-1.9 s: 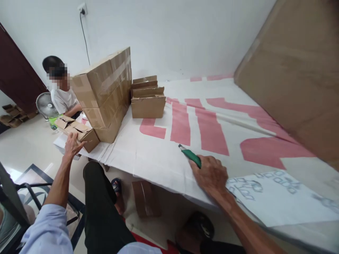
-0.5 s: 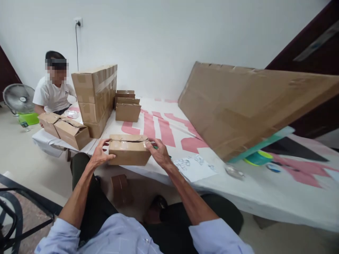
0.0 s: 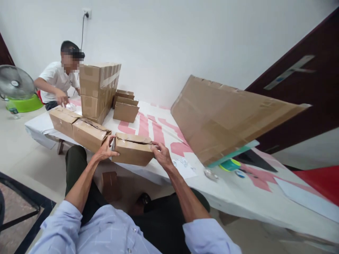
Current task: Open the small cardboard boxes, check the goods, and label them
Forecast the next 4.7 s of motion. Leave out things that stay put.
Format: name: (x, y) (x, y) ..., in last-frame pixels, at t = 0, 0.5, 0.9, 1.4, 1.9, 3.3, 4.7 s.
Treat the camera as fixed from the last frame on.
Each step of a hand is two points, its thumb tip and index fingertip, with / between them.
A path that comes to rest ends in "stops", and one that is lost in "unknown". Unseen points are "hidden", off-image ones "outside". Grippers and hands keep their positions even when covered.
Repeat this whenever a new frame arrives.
small cardboard box: (133, 150) (141, 150) (140, 151) (137, 153) (134, 149) (132, 152) (133, 146)
left hand: (120, 155)/(117, 137) (132, 163)/(128, 139) (129, 164)/(128, 140) (122, 160)/(121, 145) (118, 155)/(117, 141) (120, 157)/(118, 140) (118, 155)/(116, 130)
right hand: (151, 144)/(150, 143) (156, 146)/(155, 145) (156, 146)/(154, 145) (158, 146)/(155, 146) (151, 149)/(150, 148) (135, 136)/(134, 137) (139, 143)/(138, 140)

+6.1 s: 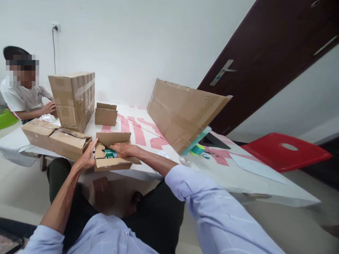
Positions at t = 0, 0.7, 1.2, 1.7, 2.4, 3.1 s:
green can: (110, 153) (111, 136) (121, 122) (112, 114) (111, 104) (108, 120)
left hand: (102, 160)/(98, 138) (105, 153)/(102, 130) (101, 139)/(98, 120) (111, 128)/(96, 103) unknown
right hand: (114, 158)/(109, 152) (116, 147)/(114, 130) (128, 124)/(122, 118) (115, 128)/(115, 111) (118, 110)/(118, 99) (111, 120)/(110, 120)

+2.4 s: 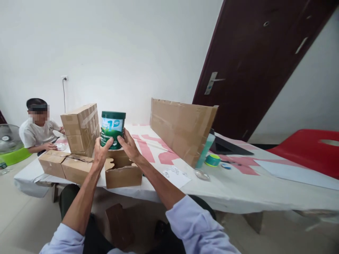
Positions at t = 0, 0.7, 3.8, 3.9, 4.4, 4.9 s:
small cardboard box: (79, 169) (79, 169) (79, 169) (79, 169) (85, 174) (95, 176)
green can: (113, 130) (113, 143) hidden hidden hidden hidden
right hand: (119, 134)/(118, 124) (115, 142)/(115, 142) (141, 174)/(140, 172) stops

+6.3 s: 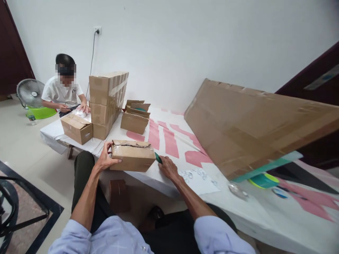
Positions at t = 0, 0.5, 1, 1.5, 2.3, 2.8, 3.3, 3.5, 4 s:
small cardboard box: (132, 156) (132, 157) (142, 158) (143, 158) (138, 160) (138, 161) (138, 160) (138, 161) (137, 154)
green utility knife: (158, 158) (162, 152) hidden hidden hidden hidden hidden hidden (164, 154)
left hand: (121, 161)/(113, 145) (121, 162)/(117, 144) (129, 169)/(128, 145) (130, 172)/(132, 145) (141, 169)/(137, 143) (140, 167)/(137, 143) (141, 168)/(136, 141) (141, 168)/(136, 141) (130, 160)/(124, 139)
right hand: (160, 164)/(158, 157) (164, 156)/(161, 154) (160, 155)/(160, 158) (166, 147)/(163, 148) (132, 159)/(135, 162) (130, 159)/(131, 161) (130, 156)/(128, 156) (130, 155)/(129, 155) (182, 135)/(183, 140)

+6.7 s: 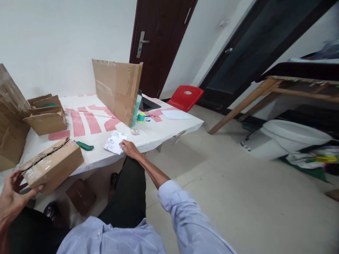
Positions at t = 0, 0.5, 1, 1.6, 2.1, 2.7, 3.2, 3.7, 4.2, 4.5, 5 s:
small cardboard box: (53, 166) (53, 166) (53, 166) (55, 166) (60, 170) (59, 172) (60, 172) (60, 173) (57, 171) (56, 169) (53, 170)
green utility knife: (85, 146) (85, 146) (85, 146) (85, 146) (85, 146) (70, 150) (47, 155) (34, 165) (89, 145) (87, 152) hidden
left hand: (42, 186)/(23, 171) (41, 185)/(22, 171) (41, 185)/(23, 171) (43, 187)/(26, 173) (43, 189)/(32, 174) (42, 194)/(31, 177) (43, 193)/(31, 176) (43, 193)/(31, 175) (40, 195)/(26, 171) (39, 195)/(24, 168) (39, 195)/(23, 167)
right hand: (121, 146)/(121, 147) (124, 133)/(124, 135) (123, 132)/(122, 134) (122, 139)/(123, 140) (118, 143)/(118, 139) (88, 155)/(89, 154) (52, 151)/(58, 153) (40, 158)/(50, 157) (91, 144)/(92, 144) (89, 148)/(88, 146) (57, 161)/(61, 165)

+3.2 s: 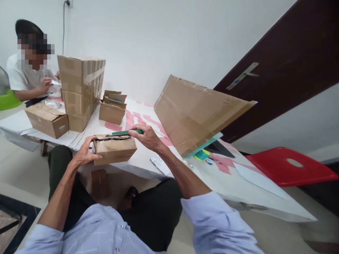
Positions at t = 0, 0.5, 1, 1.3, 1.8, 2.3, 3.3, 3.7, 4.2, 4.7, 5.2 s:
small cardboard box: (114, 149) (113, 149) (112, 146) (112, 145) (112, 144) (110, 145) (113, 145) (113, 145) (117, 144) stops
green utility knife: (128, 132) (114, 134) (144, 142) (137, 147) hidden hidden hidden hidden (147, 148) (147, 148) hidden
purple packet: hidden hidden hidden hidden hidden (110, 144) (109, 143) (110, 143) (126, 121) (117, 113) (120, 108)
left hand: (101, 156)/(98, 139) (101, 155)/(99, 138) (98, 156)/(97, 134) (98, 155)/(97, 131) (98, 155)/(96, 129) (99, 153)/(96, 129) (100, 152)/(97, 127) (101, 153)/(98, 127) (100, 146)/(102, 123) (114, 114)/(109, 104) (114, 116)/(113, 111)
right hand: (129, 131)/(129, 135) (116, 131)/(120, 134) (146, 142)/(145, 143) (141, 144)/(139, 142) (126, 140)/(125, 145) (121, 150)/(122, 152) (112, 146)/(111, 142) (112, 149)/(113, 146) (132, 122)/(128, 120) (133, 110)/(125, 104) (129, 104)/(124, 107)

